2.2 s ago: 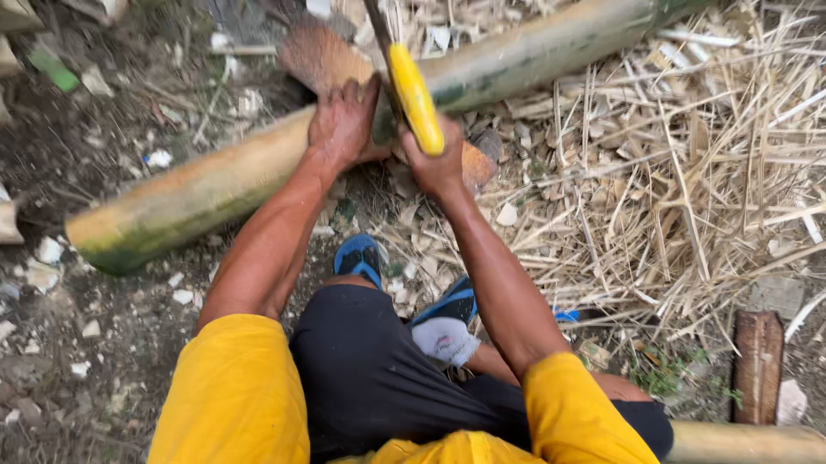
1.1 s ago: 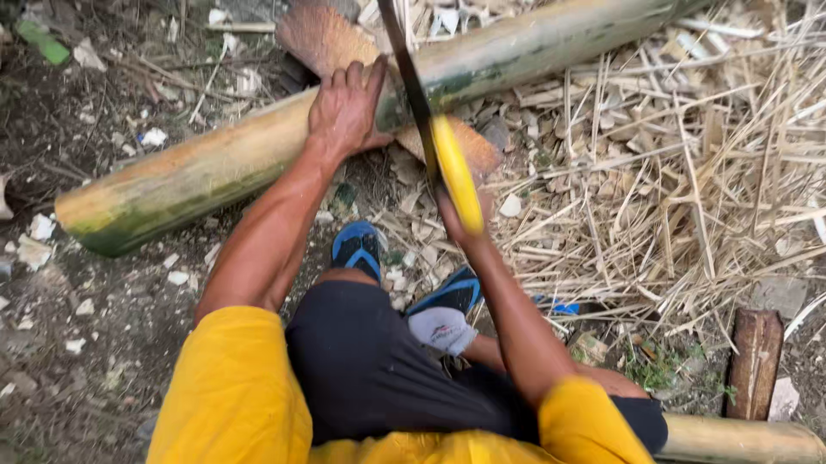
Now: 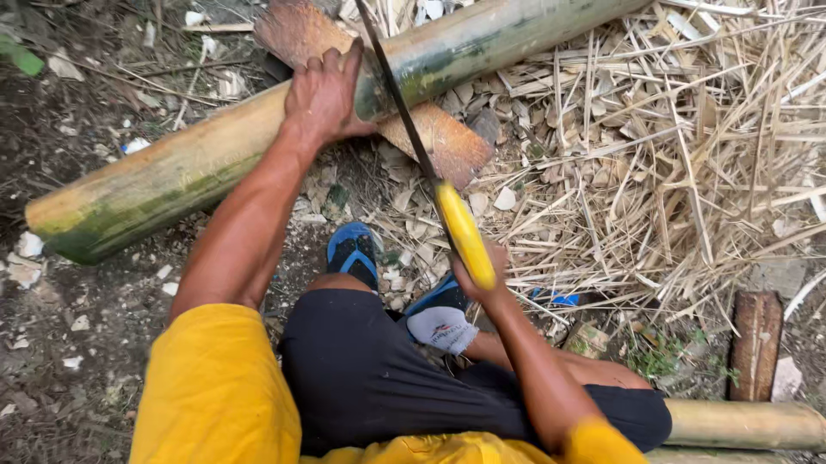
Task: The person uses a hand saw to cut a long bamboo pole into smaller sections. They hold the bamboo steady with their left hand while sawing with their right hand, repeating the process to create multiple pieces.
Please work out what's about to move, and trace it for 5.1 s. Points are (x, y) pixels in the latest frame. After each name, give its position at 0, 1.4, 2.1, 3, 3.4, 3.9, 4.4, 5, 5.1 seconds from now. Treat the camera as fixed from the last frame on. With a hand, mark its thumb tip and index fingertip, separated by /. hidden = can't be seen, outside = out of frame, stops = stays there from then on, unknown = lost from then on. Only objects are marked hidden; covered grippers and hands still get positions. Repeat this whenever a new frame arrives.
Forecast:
hand saw with yellow handle: (438, 184) (421, 147) (462, 229) (411, 100) (472, 258) (447, 199) (410, 107) (407, 116) (407, 125)
long green bamboo pole: (432, 61) (431, 56) (416, 43) (429, 61) (419, 55) (421, 59) (425, 53) (426, 63) (425, 82)
left hand: (371, 135)/(347, 41) (372, 130)/(348, 36) (361, 108)/(334, 20) (381, 121)/(358, 34) (364, 119)/(342, 28) (373, 113)/(344, 33) (351, 80)/(355, 23) (372, 135)/(342, 49) (383, 151)/(348, 69)
right hand: (451, 255)/(456, 249) (436, 227)/(440, 222) (469, 282)/(471, 272) (418, 173)/(422, 175) (497, 346)/(502, 336) (465, 281)/(468, 274) (417, 190)/(424, 186) (413, 190)/(424, 181) (415, 198)/(436, 178)

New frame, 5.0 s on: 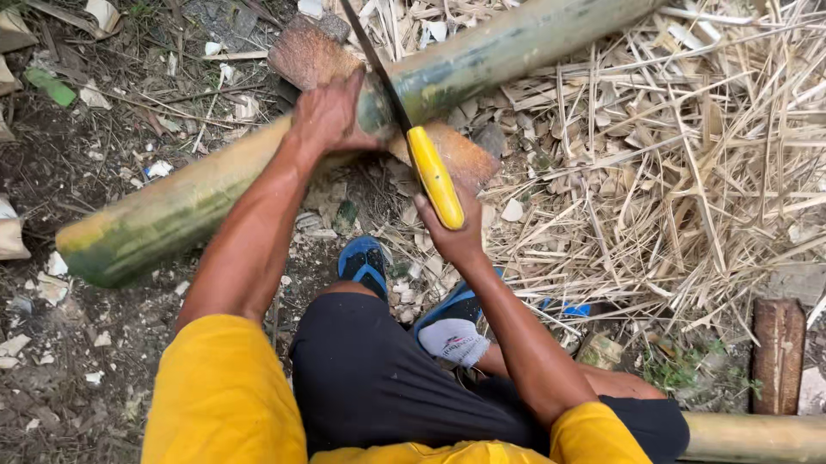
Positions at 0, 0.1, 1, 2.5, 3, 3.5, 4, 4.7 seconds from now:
hand saw with yellow handle: (413, 134) (413, 142) (410, 133) (453, 217) (411, 135) (421, 152) (485, 274) (424, 166)
long green bamboo pole: (432, 81) (431, 100) (432, 87) (431, 83) (431, 80) (423, 79) (422, 73) (423, 80)
left hand: (381, 152)/(351, 71) (391, 167)/(357, 90) (378, 153)/(359, 72) (379, 147)/(354, 64) (375, 144)/(354, 59) stops
right hand: (420, 205)/(430, 196) (422, 213)/(441, 193) (430, 206)/(437, 200) (477, 299)/(481, 290) (428, 206)/(428, 199) (439, 223)/(446, 221) (513, 363)/(511, 347) (437, 237)/(448, 229)

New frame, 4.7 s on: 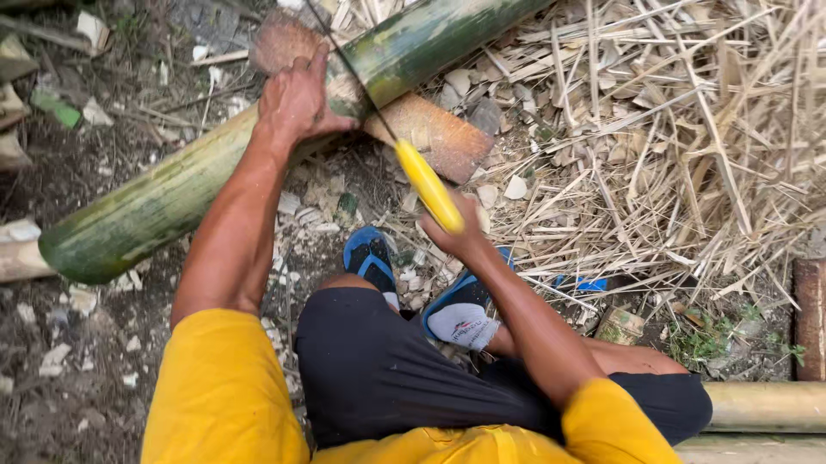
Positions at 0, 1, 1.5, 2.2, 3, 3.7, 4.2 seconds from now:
hand saw with yellow handle: (401, 147) (387, 130) (397, 140) (373, 113) (431, 193) (467, 246) (372, 111)
left hand: (353, 131)/(317, 42) (339, 126)/(350, 82) (343, 149)/(334, 63) (334, 150)/(325, 61) (333, 141)/(324, 50) (328, 133)/(313, 38) (335, 151)/(320, 58)
right hand: (423, 219)/(433, 209) (409, 197)/(417, 191) (423, 205)/(431, 199) (399, 185)/(406, 173) (461, 261)/(461, 249) (500, 315)/(497, 300) (399, 174)/(397, 168)

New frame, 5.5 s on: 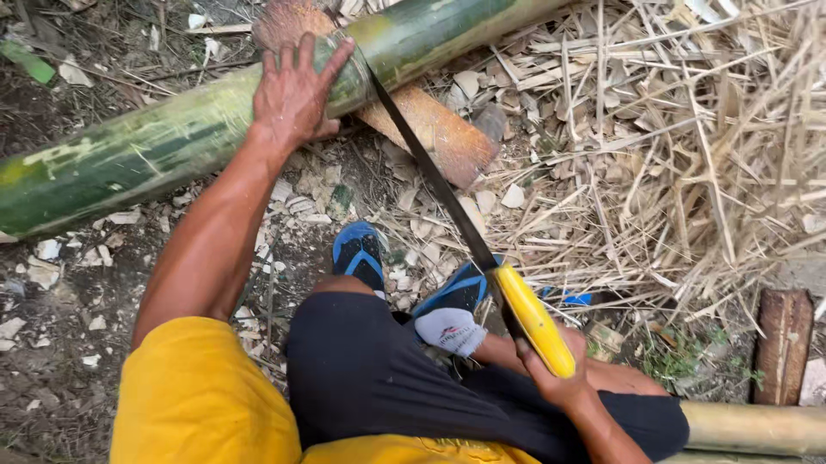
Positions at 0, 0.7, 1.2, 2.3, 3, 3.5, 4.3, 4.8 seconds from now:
hand saw with yellow handle: (485, 258) (453, 212) (476, 255) (428, 169) (419, 158) (402, 124) (318, 133) (318, 133)
long green bamboo pole: (400, 43) (405, 43) (413, 33) (404, 35) (400, 28) outside stops
short green and tan bamboo section: hidden hidden hidden hidden hidden (191, 162) (672, 215) (779, 360)
left hand: (334, 133)/(347, 40) (334, 137)/(346, 44) (331, 128)/(343, 31) (328, 116)/(337, 10) (325, 117)/(330, 14) (321, 129)/(312, 20) (716, 243)/outside (658, 267)/(684, 213)
right hand: (515, 333)/(510, 313) (482, 277)/(476, 255) (511, 330)/(506, 305) (448, 242)/(452, 238) (441, 233)/(442, 220) (416, 190)/(420, 184) (440, 224)/(493, 183) (750, 351)/(733, 336)

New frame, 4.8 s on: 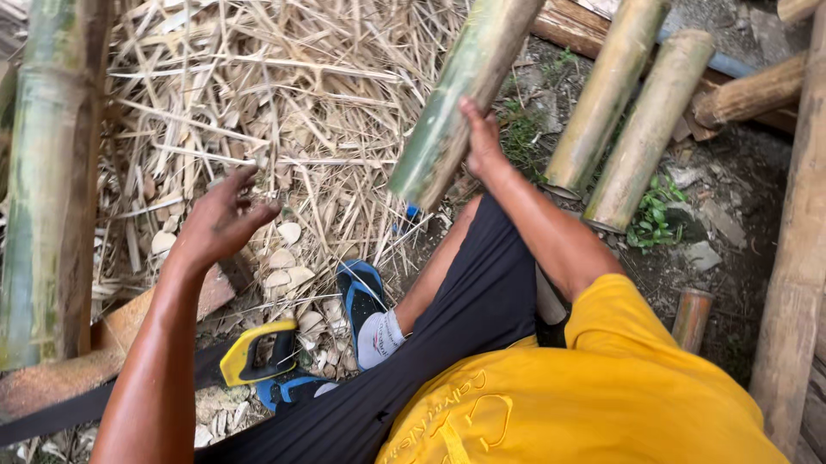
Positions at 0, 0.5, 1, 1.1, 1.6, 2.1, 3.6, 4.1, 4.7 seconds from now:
hand saw with yellow handle: (187, 371) (187, 371) (212, 358) (209, 355) (211, 346) (210, 256) (242, 259) (251, 291) (159, 291)
long green bamboo pole: (54, 180) (54, 180) (54, 180) (77, 252) (33, 273) (33, 273) (85, 343) (78, 377) (70, 379)
short green and tan bamboo section: (462, 93) (542, 73) (502, 91) stops
left hand: (280, 209)/(254, 161) (261, 213)/(242, 179) (110, 321)/(56, 322) (88, 346)/(36, 365) outside (44, 380)/(53, 366) (114, 364)/(54, 335) (148, 385)/(72, 362) (143, 387)/(62, 364)
right hand: (463, 103)/(468, 97) (481, 94)/(489, 75) (240, 341)/(236, 334) (255, 379)/(251, 371) (284, 361)/(280, 357) (257, 342)/(245, 333) (258, 346)/(252, 322) (261, 361)/(246, 358) (155, 368)/(167, 363)

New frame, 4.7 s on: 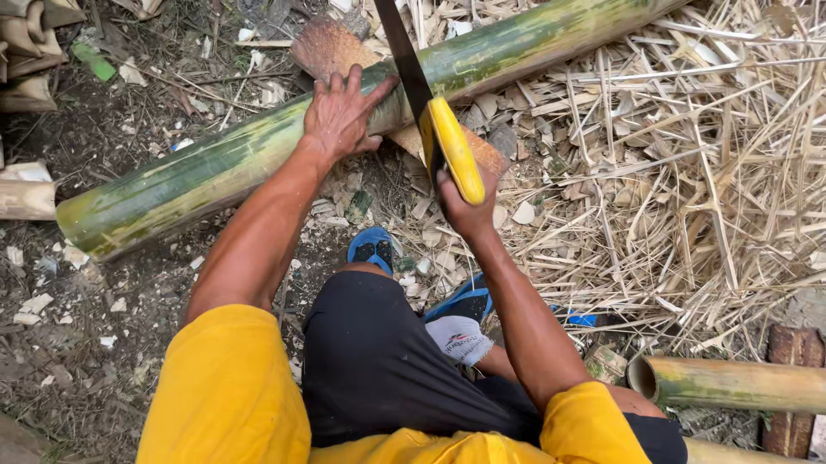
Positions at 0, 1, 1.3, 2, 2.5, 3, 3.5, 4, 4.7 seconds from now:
hand saw with yellow handle: (427, 106) (447, 166) (455, 190) (413, 83) (452, 190) (477, 265) (480, 253) (437, 173) (478, 256)
long green bamboo pole: (394, 98) (387, 96) (375, 103) (378, 103) (369, 98) (370, 108) (369, 98) (375, 106) (365, 100)
left hand: (377, 150)/(390, 76) (389, 128)/(371, 62) (361, 105)/(371, 51) (377, 115)/(376, 56) (386, 130)/(365, 56) (384, 130)/(366, 73) (388, 130)/(364, 59) (368, 100)/(371, 66) (385, 130)/(360, 60)
right hand: (444, 185)/(446, 191) (460, 238)/(466, 235) (467, 252)/(470, 237) (421, 153)/(424, 148) (464, 242)/(462, 228) (478, 291)/(476, 280) (487, 311)/(487, 297) (453, 245)/(457, 240) (489, 313)/(488, 299)

